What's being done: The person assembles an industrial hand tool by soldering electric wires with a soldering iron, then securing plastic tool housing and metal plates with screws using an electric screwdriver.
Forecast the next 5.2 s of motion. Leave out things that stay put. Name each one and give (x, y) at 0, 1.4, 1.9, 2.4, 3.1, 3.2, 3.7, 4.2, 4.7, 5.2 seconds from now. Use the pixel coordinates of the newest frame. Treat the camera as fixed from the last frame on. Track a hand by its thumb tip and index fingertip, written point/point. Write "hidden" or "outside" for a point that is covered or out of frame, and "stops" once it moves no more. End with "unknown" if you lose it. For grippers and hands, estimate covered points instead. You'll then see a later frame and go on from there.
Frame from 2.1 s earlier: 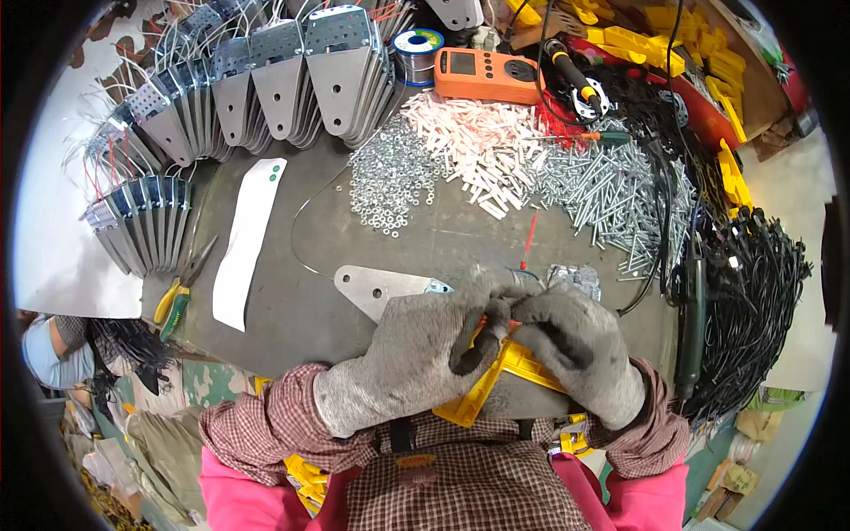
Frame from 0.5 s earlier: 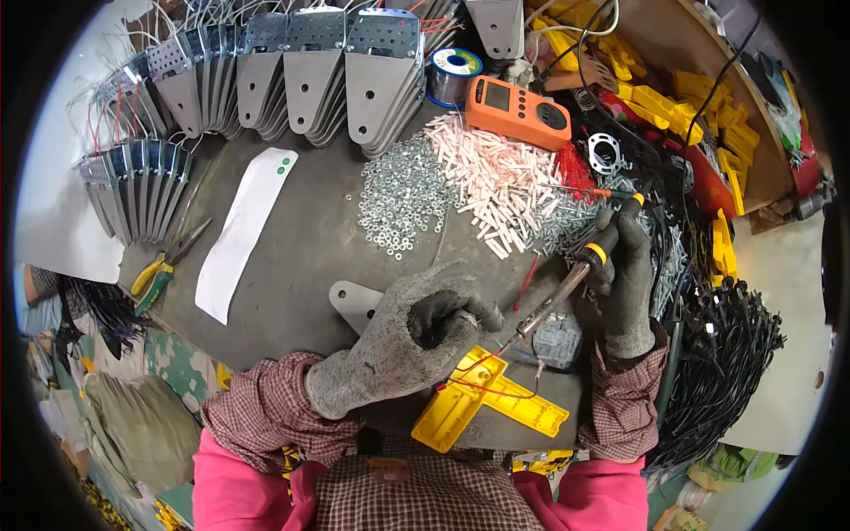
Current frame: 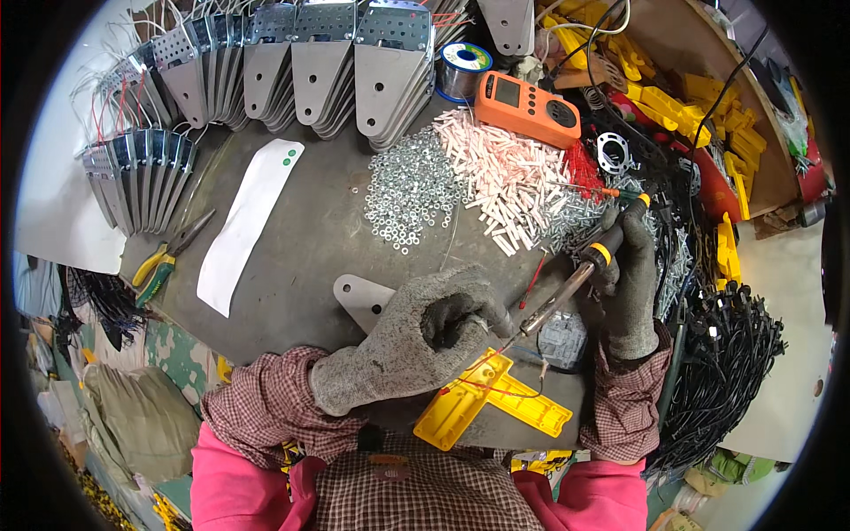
metal plate tool with yellow housing base: (465, 382) (465, 382) (453, 332) (530, 401) (489, 372) (487, 378) (460, 351) (462, 360) (441, 347) (424, 319)
black and yellow soldering iron: (607, 243) (621, 278) (707, 254) (606, 135) stops
strand of solder wire: (481, 361) (516, 394) (283, 224) stops
green and orange screwdriver: (611, 192) (611, 192) (611, 192) (611, 192) (611, 192) (611, 192) (611, 192) (611, 192) (611, 192) (594, 242)
left hand: (482, 336)/(503, 309) (479, 400)/(519, 375) (464, 409)/(503, 396) (515, 402)/(552, 373) (480, 379)/(489, 350) (478, 381)/(491, 347) (452, 410)/(479, 390) (449, 394)/(477, 378) (439, 402)/(473, 386) (435, 388)/(456, 363)
right hand: (629, 215)/(608, 218) (650, 234)/(619, 249) (726, 240)/(705, 231) (608, 144)/(608, 107) (549, 381)/(536, 367) (542, 379)/(527, 372) (536, 323)/(531, 324) (536, 313)/(533, 305) (553, 306)/(551, 292) (674, 275)/(674, 257)

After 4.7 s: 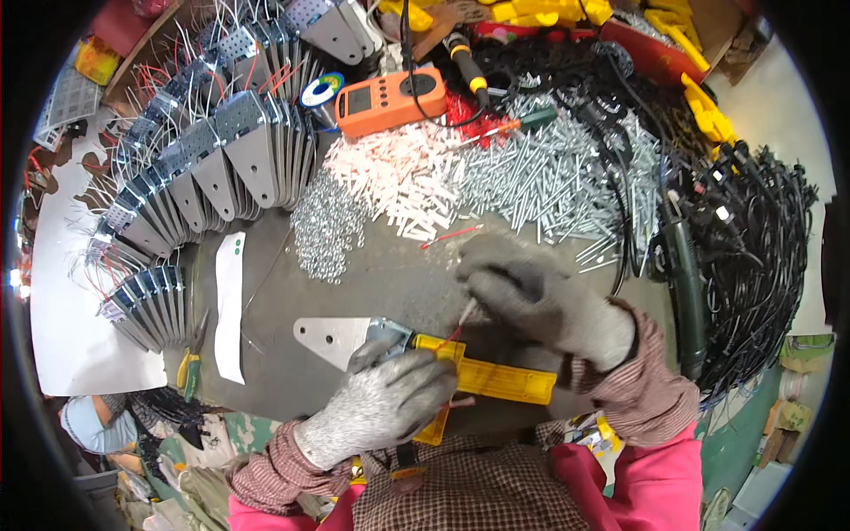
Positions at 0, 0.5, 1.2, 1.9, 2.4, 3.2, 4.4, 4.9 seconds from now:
metal plate tool with yellow housing base: (418, 350) (393, 332) (406, 325) (350, 444) (350, 444) (368, 345) (385, 341) (388, 349)
green and orange screwdriver: (511, 126) (499, 194) (467, 330) (484, 285) (494, 257) (506, 248) stops
black power cord: (620, 279) (620, 279) hidden hidden (516, 308) (509, 330) hidden (572, 282)
left hand: (427, 403)/(448, 380) (424, 391)/(424, 363) (443, 394)/(434, 361) (461, 326)/(414, 204) (468, 322)/(441, 291) (426, 390)/(440, 364) (456, 423)/(449, 374) (457, 416)/(436, 375)
right hand: (492, 276)/(486, 261) (592, 181)/(581, 160) (434, 347)/(437, 327) (422, 283)/(424, 262) (548, 326)/(542, 297) (545, 336)/(526, 314) (467, 356)/(426, 342) (597, 5)/outside

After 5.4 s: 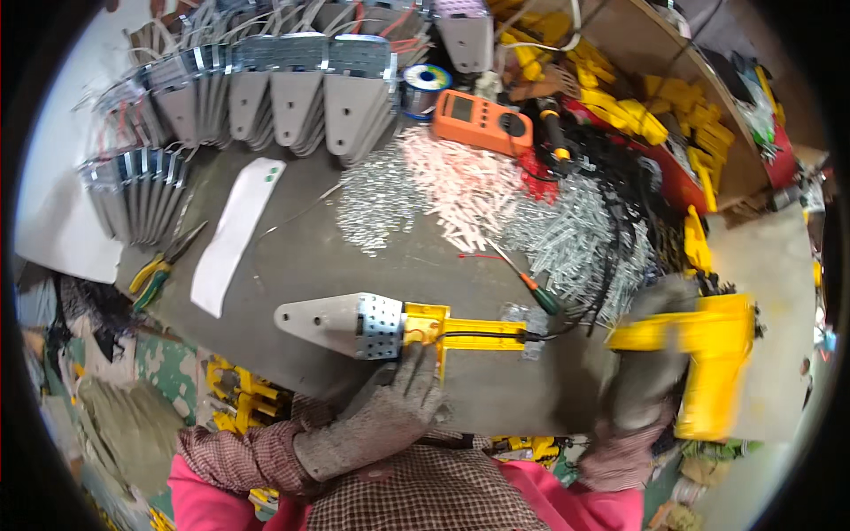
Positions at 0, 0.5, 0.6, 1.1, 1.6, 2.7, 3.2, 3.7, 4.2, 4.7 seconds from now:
metal plate tool with yellow housing base: (405, 328) (408, 332) (401, 332) (389, 327) (382, 310) (409, 344) stops
yellow plastic housing cover: (711, 342) (452, 346) (445, 345) (438, 342) (421, 363) (434, 336) (434, 336) (434, 336) (431, 341) (421, 364)
left hand: (422, 409)/(429, 371) (413, 417)/(421, 389) (391, 428)/(409, 400) (421, 415)/(444, 334) (506, 315)/(513, 273) (393, 394)/(423, 379) (395, 400)/(435, 388) (515, 221)/(516, 207) (444, 262)/(453, 244) (513, 336)/(522, 325)
right hand: (673, 311)/(667, 277) (471, 356)/(478, 316) (470, 351)/(472, 316) (490, 311)/(496, 310) (503, 307)/(506, 287) (467, 407)/(458, 398) (474, 399)/(465, 384) (537, 223)/(535, 210) (527, 359)/(538, 347) (510, 361)/(517, 350)

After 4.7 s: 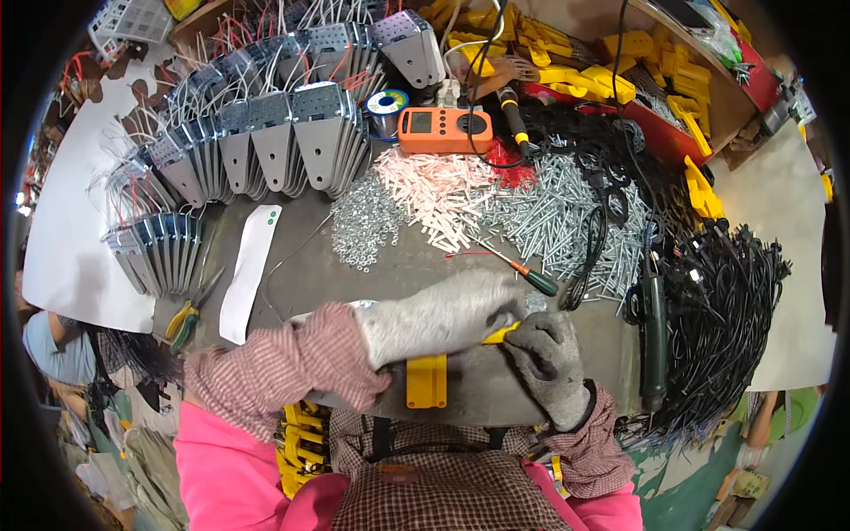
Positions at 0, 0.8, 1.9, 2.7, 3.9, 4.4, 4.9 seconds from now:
metal plate tool with yellow housing base: (395, 341) (398, 337) hidden (386, 354) (363, 314) (385, 321) (388, 322)
yellow plastic housing cover: (428, 366) (425, 343) (413, 350) (418, 353) (440, 371) (446, 403) (443, 403)
dark green electric screwdriver: (655, 335) (655, 335) (655, 335) (655, 335) (656, 288) (650, 333) (639, 302)
left hand: (507, 323)/(516, 311) (475, 281)/(486, 270) (527, 230)/(519, 221) (450, 319)/(485, 292) (483, 329)/(486, 292) (486, 348)/(508, 298) (483, 347)/(492, 308)
right hand: (511, 349)/(513, 336) (504, 351)/(509, 337) (589, 308)/(594, 294) (465, 375)/(452, 353) (694, 340)/(636, 236) (610, 401)/(568, 295) (628, 338)/(580, 247)

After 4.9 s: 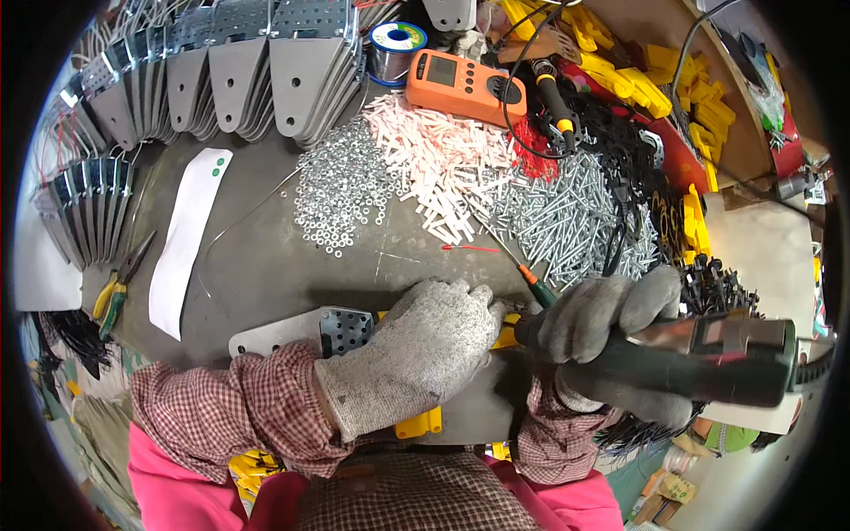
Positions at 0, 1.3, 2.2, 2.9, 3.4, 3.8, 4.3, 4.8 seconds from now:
metal plate tool with yellow housing base: (365, 328) (376, 311) (383, 350) (397, 344) (391, 365) (391, 365) (394, 353) (393, 354)
yellow plastic housing cover: (420, 419) (430, 399) (422, 365) (426, 370) (434, 384) (434, 384) (436, 366) (431, 365)
dark green electric screwdriver: (671, 361) outside (666, 411) (619, 360) (590, 301) (615, 332) (597, 335) (589, 336)
left hand: (471, 360)/(484, 314) (498, 336)/(483, 313) (413, 377)/(414, 308) (424, 372)/(433, 307) (395, 331)/(391, 276) (278, 205)/(275, 191) (364, 348)/(354, 330) (384, 364)/(378, 337)
right hand: (677, 417)/(650, 305) outside/(470, 515) (660, 480)/(655, 269) (495, 442)/(472, 328) (503, 394)/(529, 270) (684, 336)/(677, 309) (664, 329)/(653, 309) (664, 338)/(645, 320)

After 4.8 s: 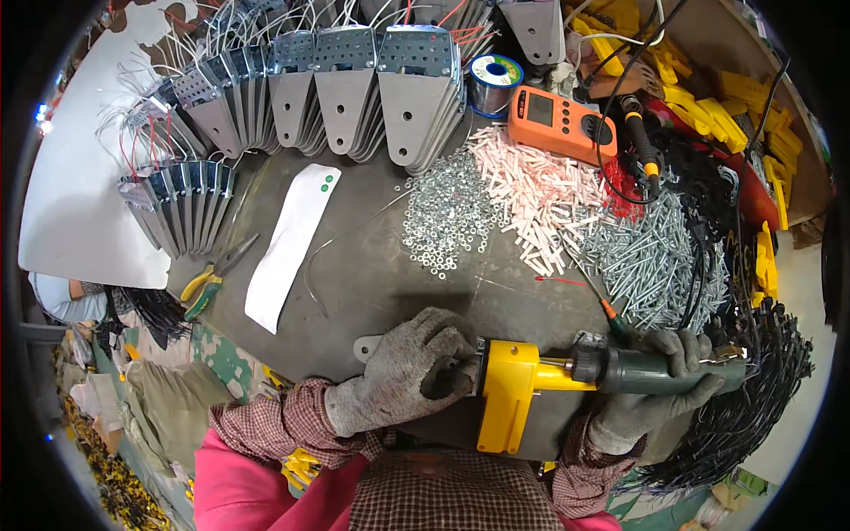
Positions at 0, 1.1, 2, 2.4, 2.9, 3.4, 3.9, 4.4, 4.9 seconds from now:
metal plate tool with yellow housing base: (481, 368) (478, 371) (477, 360) (478, 356) (461, 354) (463, 397) (406, 385) (426, 350) (426, 350)
yellow plastic housing cover: (513, 381) (513, 379) (510, 378) (510, 379) (491, 382) (495, 399) (461, 363) (463, 304) (463, 304)
dark green electric screwdriver: (653, 370) (646, 357) (644, 442) (637, 420) (679, 409) (754, 402) hidden hidden hidden
white sticker backing strip: (290, 247) (290, 247) (290, 247) (290, 247) (290, 247) (290, 247) (290, 247) (321, 215) (293, 252)
black power cord: (691, 305) (691, 305) (691, 305) (691, 305) (691, 305) (691, 305) (631, 320) (607, 237) (598, 244)
left hand: (469, 376)/(468, 351) (459, 366)/(481, 343) (457, 395)/(449, 382) (461, 396)/(462, 379) (442, 399)/(446, 391) (429, 421)/(438, 374) (408, 392)/(400, 364) (334, 201)/(306, 156) (302, 210)/(299, 188)
right hand: (717, 379)/(704, 359) (717, 368)/(707, 344) (701, 403)/(688, 383) (701, 414)/(685, 393) (693, 423)/(669, 404) (692, 382)/(719, 360) (720, 213)/(735, 202) (596, 123)/(601, 113) (584, 129)/(574, 115)

